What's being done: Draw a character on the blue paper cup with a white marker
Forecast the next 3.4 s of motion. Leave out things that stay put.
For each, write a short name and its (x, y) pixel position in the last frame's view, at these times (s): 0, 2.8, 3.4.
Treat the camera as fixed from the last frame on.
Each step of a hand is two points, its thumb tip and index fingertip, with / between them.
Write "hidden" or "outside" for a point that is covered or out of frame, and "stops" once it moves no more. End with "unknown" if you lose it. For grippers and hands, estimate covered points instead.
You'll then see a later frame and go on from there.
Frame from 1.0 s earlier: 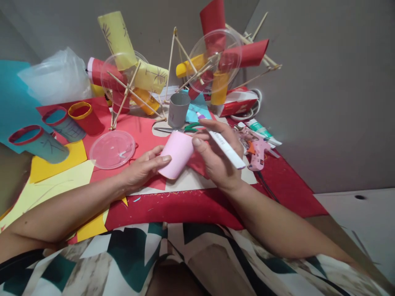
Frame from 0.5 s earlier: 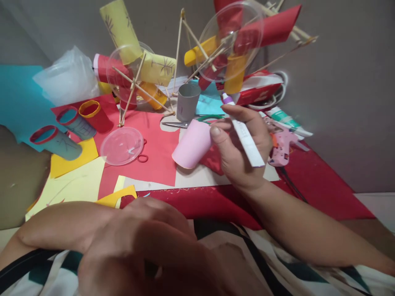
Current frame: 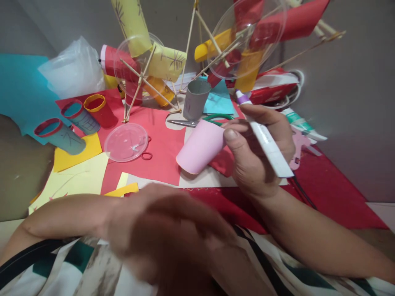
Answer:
pink paper cup: (201, 147) (177, 118) (197, 137)
white marker with purple band: (265, 136) (306, 197) (263, 121)
right hand: (223, 132)/(240, 108) (229, 181)/(247, 180) (223, 123)/(238, 102)

